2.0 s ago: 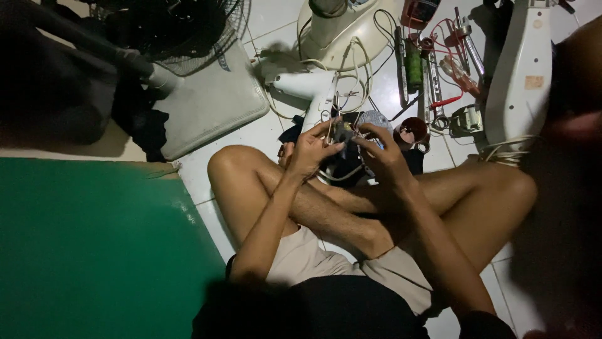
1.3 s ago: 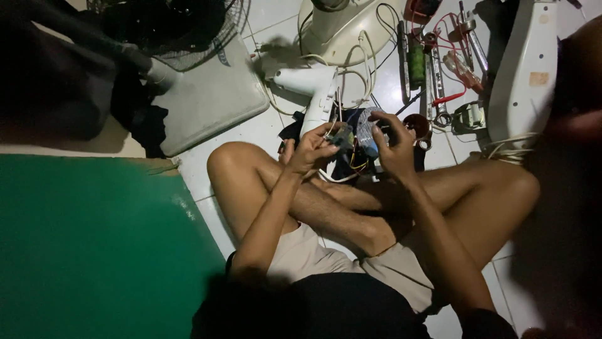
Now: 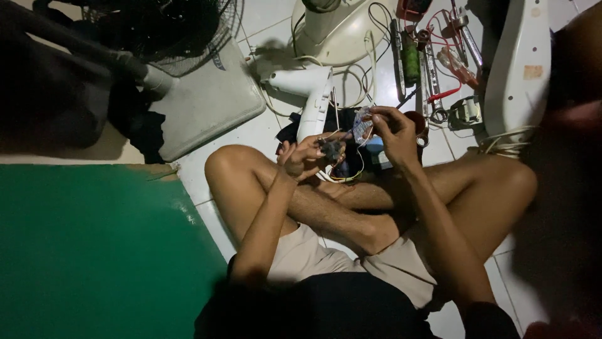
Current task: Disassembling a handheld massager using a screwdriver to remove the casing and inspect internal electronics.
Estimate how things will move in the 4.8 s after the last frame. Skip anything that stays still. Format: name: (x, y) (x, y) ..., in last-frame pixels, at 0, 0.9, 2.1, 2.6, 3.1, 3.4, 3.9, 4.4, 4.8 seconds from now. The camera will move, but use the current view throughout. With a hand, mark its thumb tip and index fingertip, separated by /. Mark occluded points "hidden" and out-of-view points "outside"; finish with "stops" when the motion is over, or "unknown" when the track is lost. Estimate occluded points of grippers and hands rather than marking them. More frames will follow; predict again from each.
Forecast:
left hand: (321, 153)/(343, 135) (331, 153)/(338, 132) (335, 149)/(327, 138) (334, 148)/(323, 152) (331, 148)/(320, 148) (331, 149)/(321, 150) (321, 131)/(328, 122) (323, 136)/(323, 120) (323, 136)/(321, 118)
right hand: (372, 116)/(368, 108) (369, 124)/(375, 105) (356, 145)/(354, 141) (350, 152)/(349, 153) (349, 167)/(343, 155) (341, 154)/(339, 148) (348, 145)/(348, 141) stops

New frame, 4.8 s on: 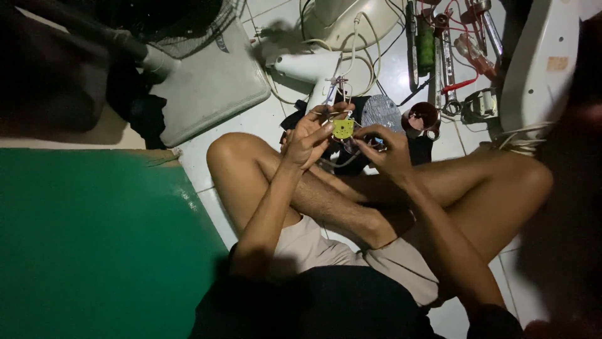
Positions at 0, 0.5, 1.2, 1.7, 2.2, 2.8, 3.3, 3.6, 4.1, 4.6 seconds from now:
red multimeter probe: (458, 85) (458, 85) (458, 85) (458, 85) hidden hidden (362, 105) (328, 114) (321, 119) (322, 120)
left hand: (332, 125)/(331, 106) (333, 126)/(330, 109) (330, 130)/(336, 106) (330, 129)/(341, 105) (329, 134)/(339, 108) (329, 133)/(341, 105) (337, 132)/(345, 105) (338, 133)/(344, 109) (325, 114)/(345, 102) (327, 117)/(343, 106)
right hand: (356, 139)/(357, 134) (354, 141)/(356, 134) (353, 140)/(358, 127) (456, 73)/(463, 60) (462, 90)/(460, 80) (457, 88)/(464, 68) (359, 121)/(360, 106) (343, 128)/(334, 115) (397, 109)/(402, 84) (423, 87)/(420, 75)

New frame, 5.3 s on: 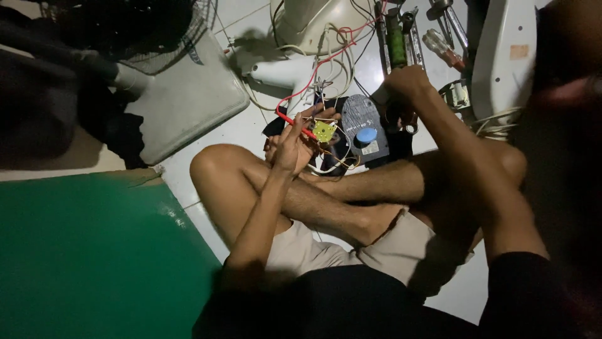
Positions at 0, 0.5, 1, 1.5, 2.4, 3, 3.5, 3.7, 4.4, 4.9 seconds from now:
yellow and black switch module with wires: (324, 132) (323, 129) (318, 130) (326, 131) (331, 143) (335, 136) (339, 131) (344, 122) (334, 128) (336, 129)
red multimeter probe: (295, 124) (295, 123) (293, 126) (299, 127) (306, 138) (311, 133) (299, 132) (314, 130) stops
black multimeter probe: (379, 91) (389, 87) (393, 77) (426, 116) (371, 143) (368, 136) (372, 128) (370, 117) (362, 115) (362, 118)
left hand: (297, 115)/(319, 104) (297, 113)/(318, 102) (292, 116)/(314, 100) (295, 119)/(319, 106) (309, 128)/(319, 115) (330, 134)/(323, 133) (296, 130)/(309, 132) (316, 127)/(319, 123) (322, 132)/(323, 130) (319, 132)/(321, 127)
right hand: (396, 88)/(399, 85) (406, 92)/(406, 91) (389, 98)/(386, 87) (430, 115)/(432, 109) (342, 149)/(349, 143) (341, 143)/(348, 136) (345, 135)/(352, 129) (343, 121)/(350, 118) (344, 127)/(348, 122) (344, 127)/(349, 122)

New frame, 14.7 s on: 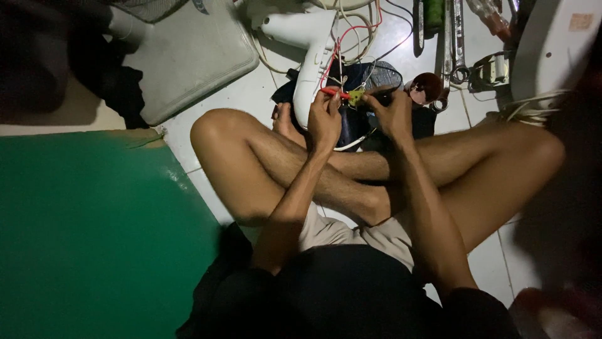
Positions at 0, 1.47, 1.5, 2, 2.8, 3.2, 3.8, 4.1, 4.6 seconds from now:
black multimeter probe: (383, 95) (385, 94) (385, 94) (386, 93) (394, 90) stops
right hand: (362, 96)/(364, 95) (363, 93)/(366, 93) (363, 93)/(366, 93) (365, 94)/(368, 91) (371, 89)/(374, 88) (373, 89)/(375, 90) (371, 92)/(375, 90) (372, 91)/(376, 90) (373, 90)/(377, 95)

